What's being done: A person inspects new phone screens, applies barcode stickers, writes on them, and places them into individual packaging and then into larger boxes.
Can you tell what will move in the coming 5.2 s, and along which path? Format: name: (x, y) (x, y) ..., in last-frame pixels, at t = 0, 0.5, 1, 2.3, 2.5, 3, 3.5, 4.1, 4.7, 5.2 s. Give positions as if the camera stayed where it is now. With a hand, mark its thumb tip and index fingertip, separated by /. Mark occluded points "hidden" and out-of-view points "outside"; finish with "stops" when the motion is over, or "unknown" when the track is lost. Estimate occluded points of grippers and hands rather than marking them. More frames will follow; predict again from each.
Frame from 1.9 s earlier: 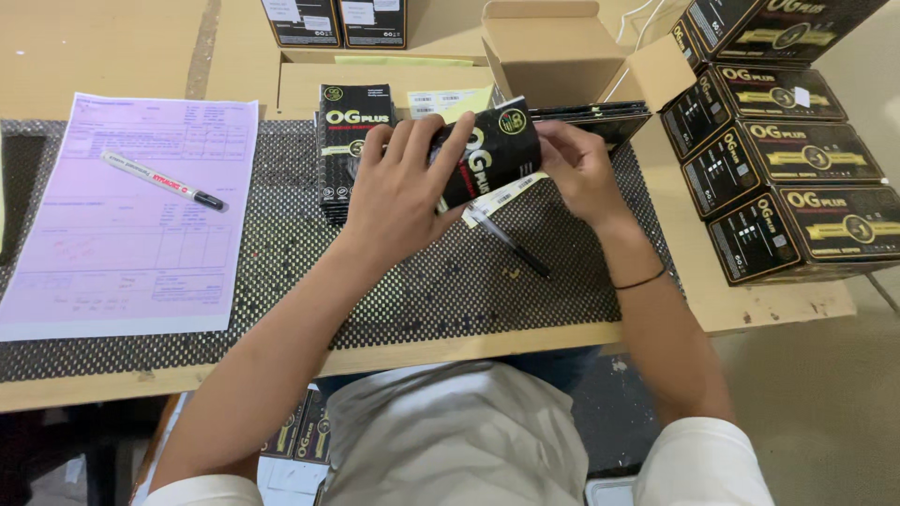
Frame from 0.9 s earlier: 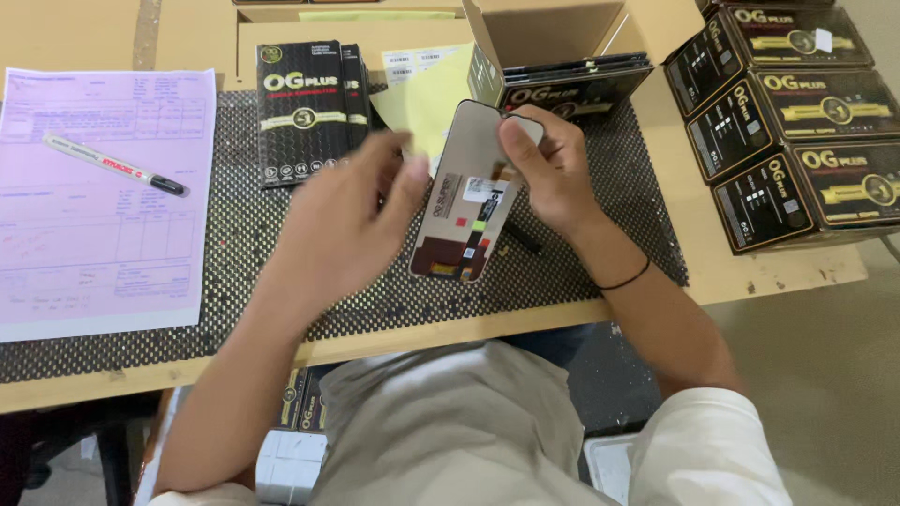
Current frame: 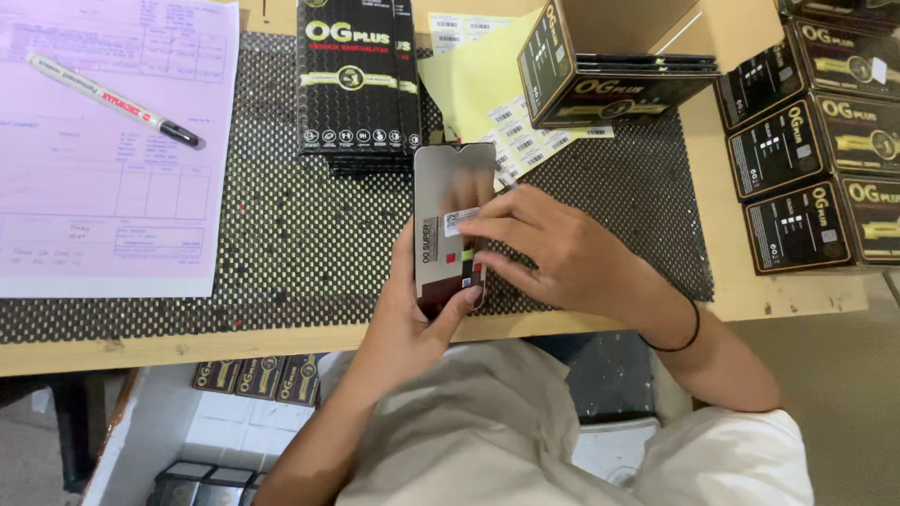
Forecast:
phone screen with flex cable: (453, 228) (444, 223) (410, 221) (519, 160) (508, 162) (503, 165) (557, 136) (534, 149) (541, 158) (489, 196)
left hand: (473, 291)/(425, 211) (470, 292)/(416, 210) (462, 302)/(413, 232) (507, 289)/(528, 314) (465, 300)/(483, 330) (529, 298)/(530, 296) (505, 319)/(507, 290) (544, 384)/(542, 365) (584, 408)/(570, 369) (526, 291)/(542, 283)
right hand: (479, 261)/(463, 228) (481, 266)/(494, 258) (566, 393)/(527, 329) (544, 207)/(532, 203) (542, 210)/(531, 207) (533, 211)/(523, 213) (586, 170)/(566, 149) (554, 155)/(535, 152) (557, 165)/(536, 161) (521, 211)/(498, 228)

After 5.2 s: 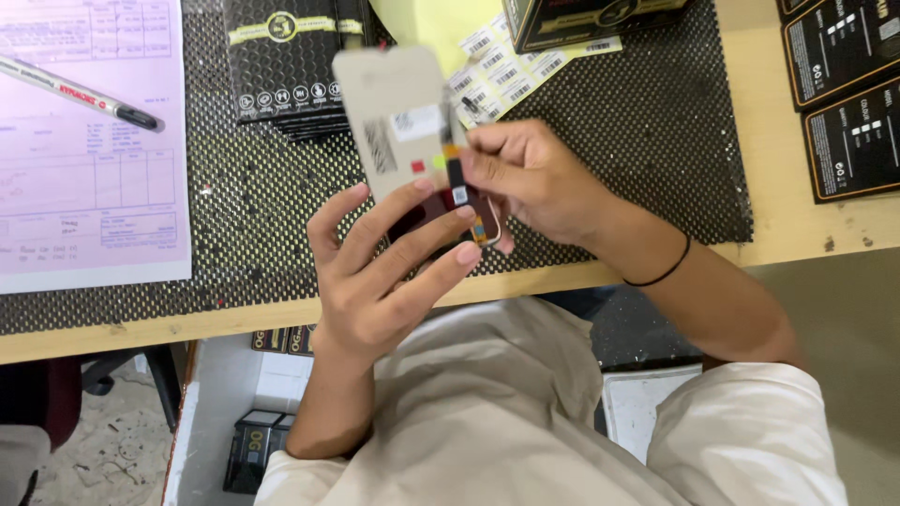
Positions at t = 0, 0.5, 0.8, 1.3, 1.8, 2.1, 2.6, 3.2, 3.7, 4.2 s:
phone screen with flex cable: (411, 152) (422, 183) (403, 142) (410, 144) (393, 146) (316, 132) (358, 145) (387, 175) (468, 173) (501, 207)
clear printed protective film: hidden hidden hidden (410, 144) (396, 182) (398, 206) (488, 253) (482, 284) (490, 163) (491, 178)
left hand: (456, 259)/(469, 249) (425, 237)/(468, 213) (360, 200)/(369, 164) (381, 223)/(375, 203) (417, 241)/(384, 223) (380, 237)/(331, 221) (388, 262)/(287, 206) (398, 282)/(312, 226) (442, 258)/(418, 174) (407, 222)/(440, 188)
right hand: (460, 163)/(445, 184) (450, 168)/(459, 217) (451, 169)/(427, 131) (491, 96)/(497, 70) (453, 215)/(438, 220) (505, 171)/(512, 170) (580, 168)/(585, 165) (567, 225)/(572, 222) (556, 94)/(565, 101) (579, 75)/(583, 78)

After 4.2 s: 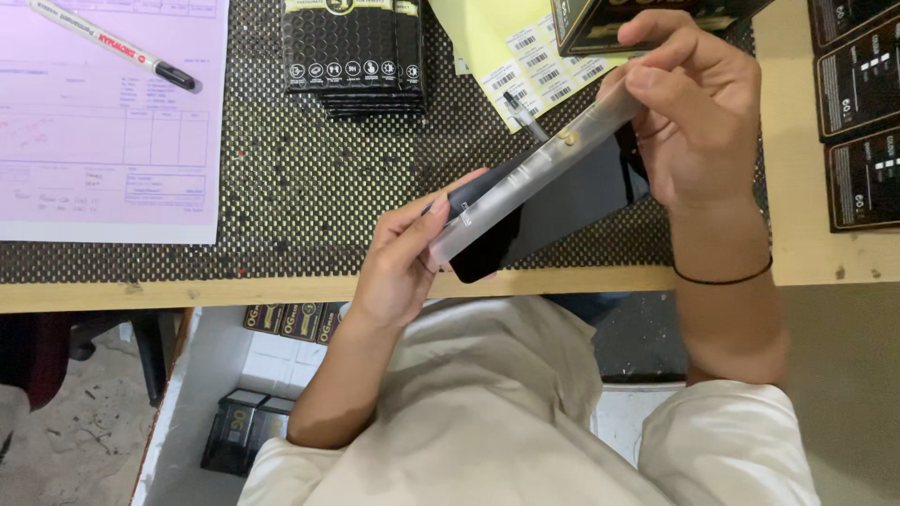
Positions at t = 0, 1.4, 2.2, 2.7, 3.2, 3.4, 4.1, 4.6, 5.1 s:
phone screen with flex cable: (541, 201) (483, 121) (461, 115) (460, 119) (478, 140) (492, 157) (475, 174) (503, 138) (508, 112)
clear printed protective film: (534, 171) (525, 170) (461, 115) (460, 119) (478, 140) (492, 157) hidden hidden hidden
left hand: (446, 206)/(479, 177) (465, 227)/(426, 159) (433, 206)/(395, 154) (434, 206)/(400, 153) (441, 224)/(412, 165) (437, 233)/(423, 175) (467, 241)/(480, 207) (491, 273)/(510, 261) (476, 254)/(506, 259)
right hand: (638, 77)/(642, 81) (652, 104)/(656, 92) (482, 240)/(447, 231) (500, 165)/(470, 157) (684, 46)/(635, 9) (597, 111)/(577, 99) (510, 192)/(490, 142) (543, 140)/(523, 120) (546, 131)/(529, 119)

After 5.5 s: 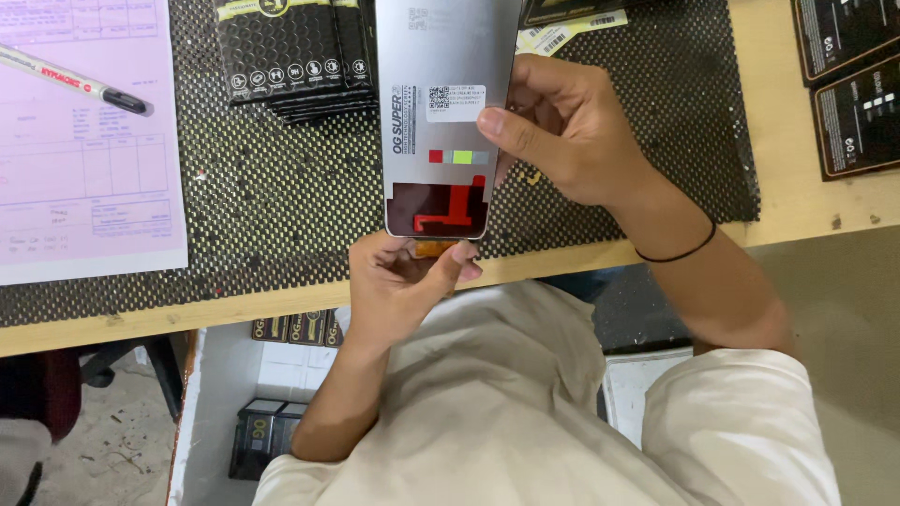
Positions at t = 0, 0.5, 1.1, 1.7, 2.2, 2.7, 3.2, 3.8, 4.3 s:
phone screen with flex cable: (443, 98) (535, 53) (497, 79) (369, 159) (371, 163) (369, 166) (376, 166) (400, 167) (431, 187)
white barcode sticker: hidden hidden hidden hidden hidden hidden (444, 71) (391, 136) (431, 153)
left hand: (466, 249)/(469, 252) (477, 264)/(477, 221) (394, 271)/(409, 176) (391, 217)/(371, 170) (389, 223)/(372, 175) (389, 224)/(368, 173) (396, 222)/(388, 181) (423, 219)/(418, 200) (443, 233)/(437, 207)
right hand: (486, 120)/(467, 106) (612, 8)/(621, 43) (536, 72)/(519, 44) (470, 81)/(462, 49) (453, 53)/(473, 30) (453, 46)/(464, 36) (450, 54)/(473, 53) (391, 123)/(437, 92) (401, 182)/(418, 61)

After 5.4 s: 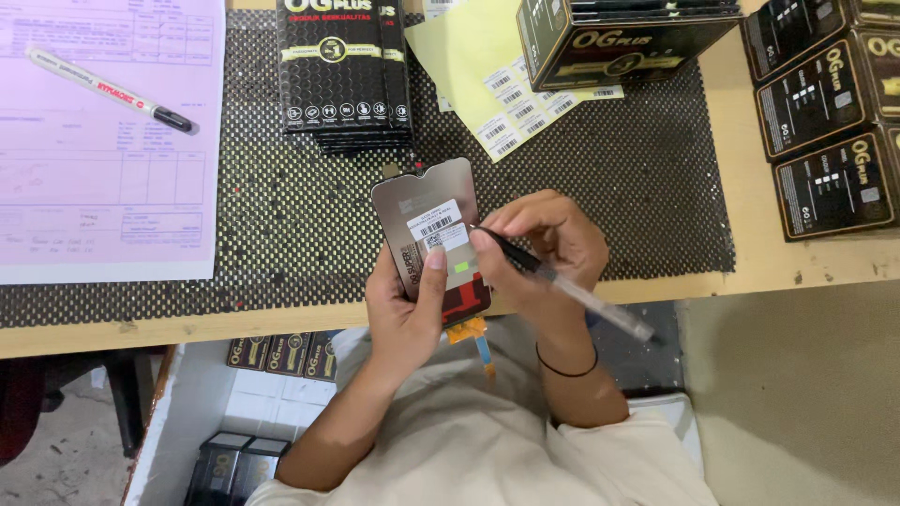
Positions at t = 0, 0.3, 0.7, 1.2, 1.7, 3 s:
black and clear pen: (565, 284) (563, 277) (554, 281) (555, 279) (556, 278) (534, 179)
right hand: (474, 237)/(514, 241) (473, 217)/(496, 251) (472, 210)/(490, 245) (479, 207)/(495, 247) (478, 204)/(493, 247) (545, 213)/(555, 159)

